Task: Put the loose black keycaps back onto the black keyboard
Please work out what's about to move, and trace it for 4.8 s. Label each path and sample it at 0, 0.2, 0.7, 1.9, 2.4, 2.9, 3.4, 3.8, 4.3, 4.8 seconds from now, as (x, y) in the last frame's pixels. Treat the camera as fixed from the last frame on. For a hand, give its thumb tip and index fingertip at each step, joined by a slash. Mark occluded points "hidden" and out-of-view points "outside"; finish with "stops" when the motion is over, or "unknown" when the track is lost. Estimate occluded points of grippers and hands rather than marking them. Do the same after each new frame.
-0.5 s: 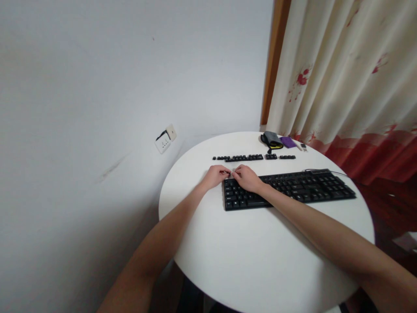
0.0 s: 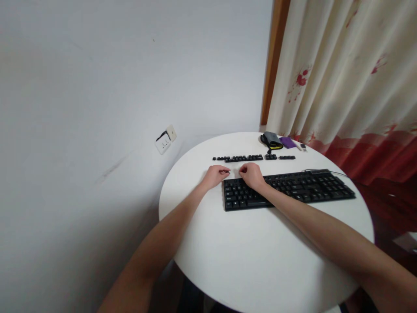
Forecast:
black keycap: (228, 172) (230, 172) (234, 171) (232, 168) (236, 177) (236, 181) stops
black keycap: (241, 170) (241, 170) (241, 170) (240, 170) (240, 170) (240, 170) (241, 170) (239, 171) (241, 171) (240, 181)
left hand: (229, 175)/(231, 171) (230, 174)/(232, 172) (229, 172)/(234, 171) (233, 171)/(233, 166) (237, 180)/(239, 178) (237, 185)/(238, 183) stops
right hand: (241, 173)/(239, 174) (241, 172)/(239, 172) (241, 173)/(238, 170) (240, 173)/(236, 170) (241, 173)/(236, 170) (241, 173)/(236, 171) (241, 173)/(236, 171) (239, 175)/(236, 171) (240, 174)/(239, 172) (243, 184)/(239, 183)

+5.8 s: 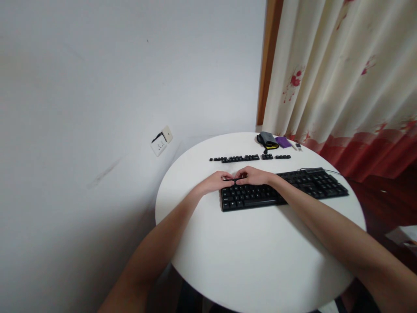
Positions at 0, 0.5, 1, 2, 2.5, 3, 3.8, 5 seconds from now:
black keycap: hidden hidden (224, 162) (223, 162) (223, 166) (228, 173) (242, 181) (243, 179)
black keycap: hidden hidden (228, 161) (227, 161) (228, 166) (235, 172) (248, 179) (247, 178)
left hand: (234, 183)/(236, 180) (234, 185)/(237, 181) (235, 182)/(236, 182) (222, 166)/(223, 158) (223, 168)/(225, 164) (229, 174)/(230, 172) (243, 182)/(243, 181) (243, 181)/(244, 181)
right hand: (237, 183)/(236, 183) (237, 184)/(236, 183) (238, 183)/(235, 183) (230, 170)/(226, 159) (230, 170)/(227, 165) (235, 173)/(234, 174) (248, 180)/(247, 180) (247, 180)/(247, 181)

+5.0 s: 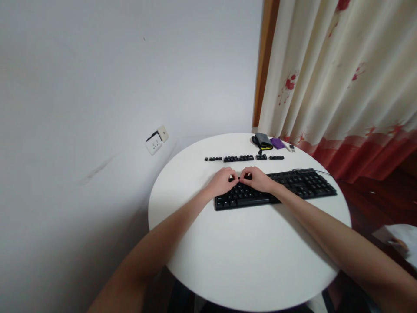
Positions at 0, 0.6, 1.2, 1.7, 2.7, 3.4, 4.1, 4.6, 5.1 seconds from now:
black keyboard: (274, 188) (274, 188) (274, 188) (274, 188) (261, 191) stops
black keycap: hidden hidden hidden hidden (227, 161) (225, 161) (225, 164) (228, 167) (234, 179)
black keycap: hidden hidden hidden hidden (230, 161) (228, 161) (232, 168) (237, 172) (238, 171)
left hand: (237, 180)/(238, 181) (237, 179)/(239, 178) (240, 183)/(238, 175) (241, 209)/(247, 176) (222, 170)/(225, 167) (225, 169)/(226, 159) (226, 168)/(227, 162) (228, 170)/(231, 167) (234, 182)/(235, 181)
right hand: (241, 180)/(241, 181) (240, 180)/(237, 178) (243, 178)/(239, 178) (248, 174)/(242, 176) (244, 178)/(241, 178) (230, 167)/(228, 159) (233, 170)/(232, 171) (237, 175)/(236, 175) (238, 173)/(236, 173)

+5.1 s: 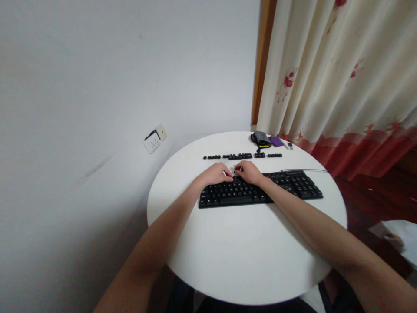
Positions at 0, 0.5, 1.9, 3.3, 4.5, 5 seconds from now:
black keycap: (236, 170) (236, 172) (236, 179) (236, 179) hidden hidden
black keycap: hidden hidden hidden (230, 158) (231, 159) (231, 167)
black keycap: hidden hidden hidden (233, 158) (234, 159) (238, 168)
left hand: (232, 180)/(233, 179) (233, 181)/(233, 181) (232, 181)/(233, 180) (234, 178)/(233, 179) (227, 166)/(230, 158) (232, 168)/(232, 168)
right hand: (236, 171)/(235, 171) (237, 173)/(235, 174) (236, 180)/(235, 180) (236, 177)/(235, 179) (236, 166)/(234, 158) (240, 168)/(239, 169)

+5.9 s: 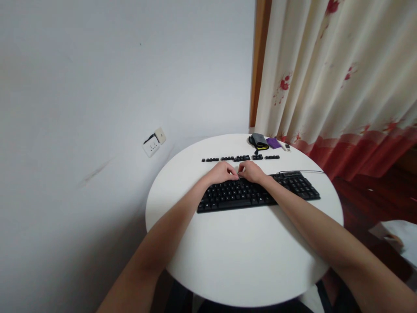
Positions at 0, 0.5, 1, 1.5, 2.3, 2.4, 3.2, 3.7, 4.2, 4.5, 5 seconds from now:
black keycap: (240, 172) (240, 170) (242, 180) (242, 182) (242, 180) (242, 180) (242, 181) (243, 180) hidden hidden hidden
left hand: (238, 178)/(238, 178) (239, 182)/(240, 182) (239, 184)/(240, 185) (239, 184)/(240, 185) (242, 184)/(241, 180) (242, 184)/(242, 181) (241, 185)/(241, 181) (242, 182)/(241, 181) (236, 174)/(237, 167) (236, 172)/(234, 160) (235, 167)/(236, 160)
right hand: (240, 173)/(240, 174) (241, 172)/(238, 171) (245, 183)/(242, 182) (245, 183)/(242, 184) (242, 184)/(241, 181) (242, 184)/(241, 182) (243, 185)/(242, 181) (244, 182)/(242, 181) (243, 172)/(240, 170) (243, 170)/(239, 158) (242, 169)/(237, 159)

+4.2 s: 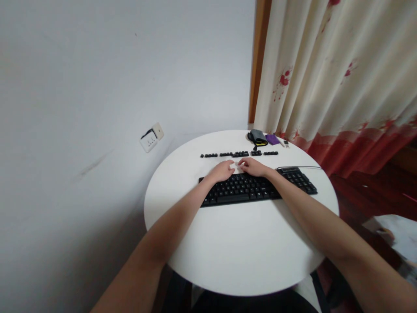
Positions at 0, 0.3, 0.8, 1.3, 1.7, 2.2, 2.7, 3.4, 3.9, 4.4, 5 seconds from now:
black keycap: (234, 156) (234, 156) (234, 158) (232, 164) (234, 165) (246, 174) (244, 174) (247, 174) (247, 175) (247, 174) hidden
black keycap: (237, 156) (237, 156) (237, 158) (243, 164) (246, 166) (249, 173) (251, 175) (250, 174) (250, 174) (250, 174) hidden
left hand: (234, 170)/(235, 163) (234, 168)/(233, 156) (234, 163)/(234, 156) (232, 164)/(232, 165) (236, 166)/(236, 167) (248, 176)/(247, 176) (248, 178)/(249, 180) (247, 177)/(249, 179) (247, 179)/(248, 180) (247, 177)/(247, 179) (235, 167)/(240, 169)
right hand: (241, 168)/(238, 166) (241, 166)/(237, 154) (240, 165)/(236, 155) (243, 165)/(243, 165) (246, 167)/(244, 166) (253, 175)/(249, 173) (253, 178)/(251, 176) (251, 178)/(249, 175) (251, 178)/(249, 175) (251, 178)/(249, 175) (251, 171)/(251, 173)

